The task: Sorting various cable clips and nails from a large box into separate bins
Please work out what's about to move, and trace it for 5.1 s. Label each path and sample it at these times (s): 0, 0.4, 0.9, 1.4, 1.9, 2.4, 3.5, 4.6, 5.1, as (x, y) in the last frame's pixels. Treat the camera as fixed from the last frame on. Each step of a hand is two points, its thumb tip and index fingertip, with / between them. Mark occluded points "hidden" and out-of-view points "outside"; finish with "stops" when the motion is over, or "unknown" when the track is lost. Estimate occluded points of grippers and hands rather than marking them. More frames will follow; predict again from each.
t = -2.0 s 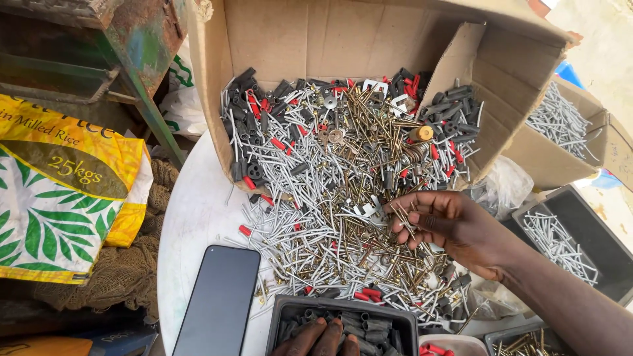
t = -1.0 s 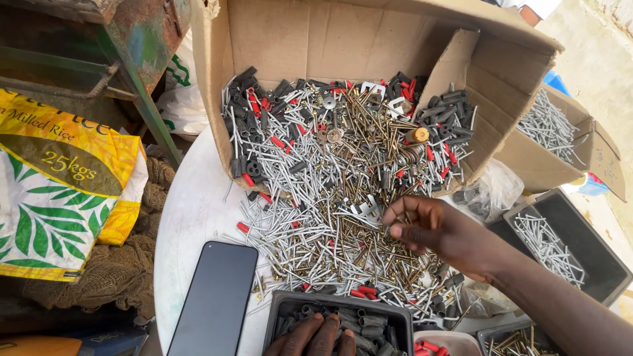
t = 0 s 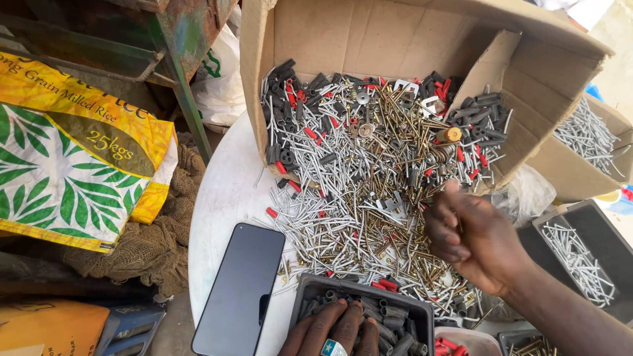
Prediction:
bunch of brass screws: (457, 229) hidden hidden hidden hidden hidden (443, 220) hidden (407, 214)
right hand: (449, 189)/(449, 224) (380, 256)/(376, 249) (378, 255)/(377, 252) (389, 201)/(392, 220) (371, 233)/(378, 217) (370, 228)/(382, 226) (441, 184)/(437, 208) (374, 239)/(384, 226) (399, 219)/(402, 225)

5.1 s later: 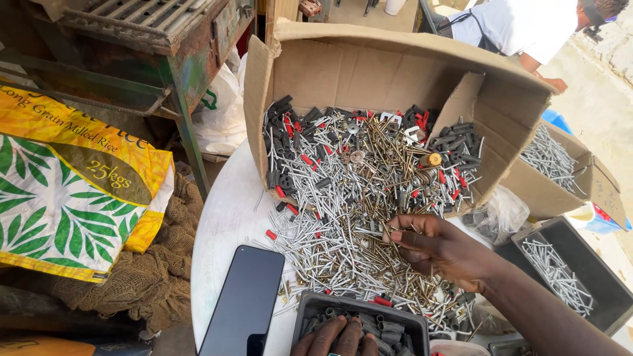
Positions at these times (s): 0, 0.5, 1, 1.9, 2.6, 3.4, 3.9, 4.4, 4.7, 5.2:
bunch of brass screws: (398, 231) (547, 320) outside hidden hidden hidden hidden hidden hidden hidden
small silver nail: hidden hidden hidden outside outside (607, 303) hidden hidden hidden hidden
small bunch of brass screws: hidden hidden hidden hidden hidden hidden hidden (449, 269) (455, 262) (442, 256)
few brass screws: hidden hidden hidden hidden hidden hidden hidden hidden (424, 243) (411, 238)
left hand: (373, 341)/(366, 327) outside/(367, 338) outside/(346, 338) outside/(346, 339) outside/(363, 340) outside/(330, 353) (416, 285)/(423, 278) (393, 269)/(400, 262) (420, 255)/(417, 257) (414, 254)/(414, 245)
right hand: (391, 237)/(394, 242) (541, 325)/(539, 342) outside outside outside (625, 300)/(612, 292) (462, 289)/(450, 274) (435, 293)/(433, 289) (457, 271)/(447, 263) (430, 269)/(432, 266)

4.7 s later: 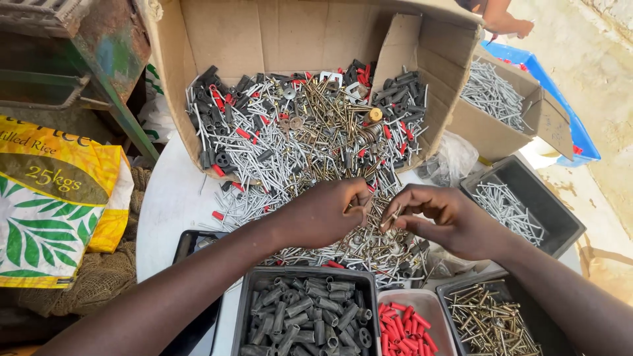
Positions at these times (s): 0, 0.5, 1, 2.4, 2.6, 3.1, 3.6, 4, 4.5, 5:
small bunch of brass screws: (393, 217) (389, 212) (399, 211) (392, 201) (396, 207) (418, 215) (443, 223) (523, 309) hidden hidden
few brass screws: (362, 203) (351, 199) hidden (363, 196) (366, 198) (372, 204) (379, 210) hidden hidden hidden
left hand: (358, 215)/(357, 217) (353, 215)/(357, 205) (350, 241)/(344, 236) (364, 190)/(366, 208) (357, 230)/(354, 232) (347, 232)/(354, 226) (388, 216)/(384, 223) (492, 328)/(489, 310) (468, 249)/(472, 265) (375, 233)/(362, 237)
right hand: (395, 225)/(386, 219) (378, 226)/(381, 223) (392, 220)/(389, 229) (389, 200)/(396, 224) (383, 206)/(392, 227) (373, 246)/(365, 226) (441, 218)/(436, 237) (533, 326)/(509, 317) (462, 211)/(453, 213) (391, 274)/(396, 270)

